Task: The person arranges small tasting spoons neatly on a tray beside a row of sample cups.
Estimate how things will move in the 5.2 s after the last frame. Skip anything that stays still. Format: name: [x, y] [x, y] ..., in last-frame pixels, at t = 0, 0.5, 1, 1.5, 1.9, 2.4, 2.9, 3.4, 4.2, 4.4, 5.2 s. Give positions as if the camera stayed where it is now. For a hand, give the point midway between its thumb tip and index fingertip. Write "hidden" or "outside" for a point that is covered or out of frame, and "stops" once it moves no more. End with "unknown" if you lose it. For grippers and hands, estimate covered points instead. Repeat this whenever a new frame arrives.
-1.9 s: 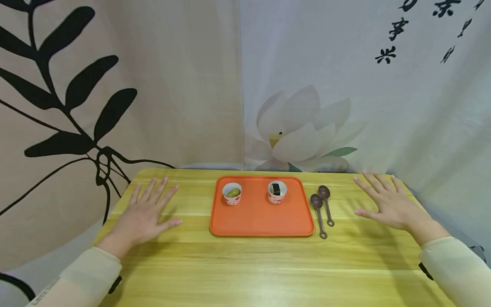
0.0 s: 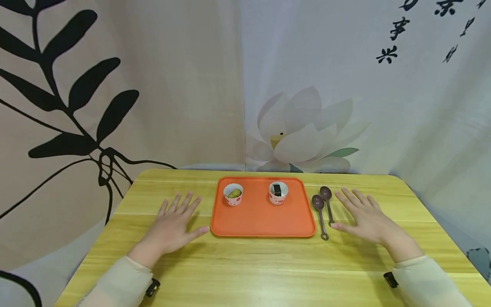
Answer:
left hand: [200, 212] [207, 213] [212, 216] [217, 218] unknown
right hand: [329, 207] [320, 209] [310, 212] [305, 216] [301, 219] stops

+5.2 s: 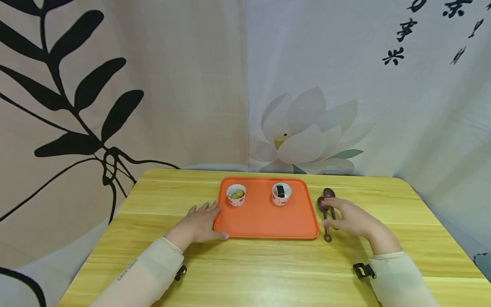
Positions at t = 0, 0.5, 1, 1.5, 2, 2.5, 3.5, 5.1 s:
right hand: [317, 211] [321, 205] [329, 203] [330, 207] [328, 210] [328, 212] [330, 211] [328, 199]

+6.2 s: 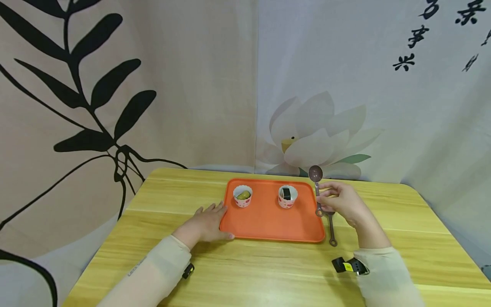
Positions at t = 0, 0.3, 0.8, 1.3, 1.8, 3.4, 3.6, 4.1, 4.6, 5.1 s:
dark brown tasting spoon: [317, 187] [309, 187] [293, 190] [282, 195] [274, 201] [264, 208] stops
right hand: [311, 193] [303, 193] [289, 194] [277, 200] [269, 205] [258, 213] stops

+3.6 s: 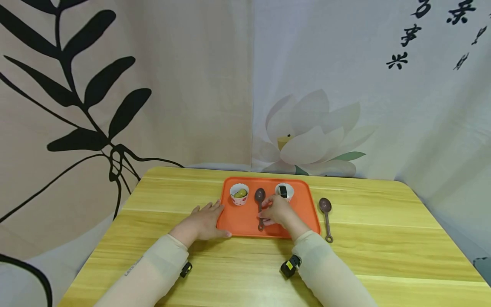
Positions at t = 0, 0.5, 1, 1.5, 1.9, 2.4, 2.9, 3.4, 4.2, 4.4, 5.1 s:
right hand: [255, 212] [255, 212] [255, 212] [256, 212] [256, 212] [262, 212] [274, 208] [287, 205] [306, 204] [311, 204] [320, 209]

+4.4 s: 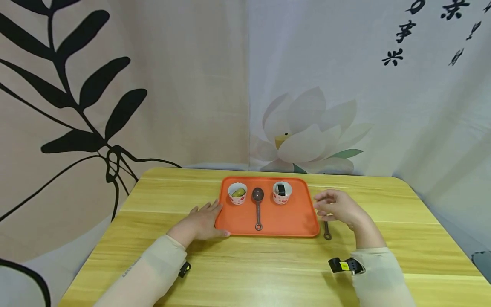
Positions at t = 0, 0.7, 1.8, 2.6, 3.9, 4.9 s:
dark brown tasting spoon: [326, 222] [326, 222] [325, 215] [323, 215] [328, 209] [315, 202]
right hand: [308, 202] [318, 207] [321, 218] [318, 217] [322, 211] [310, 204]

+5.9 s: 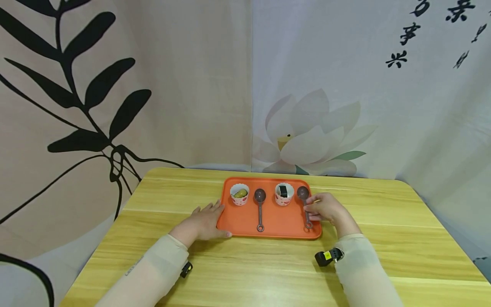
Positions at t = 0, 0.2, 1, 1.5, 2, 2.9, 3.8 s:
right hand: [300, 206] [299, 206] [297, 209] [297, 210] [298, 210] [300, 210] [313, 210]

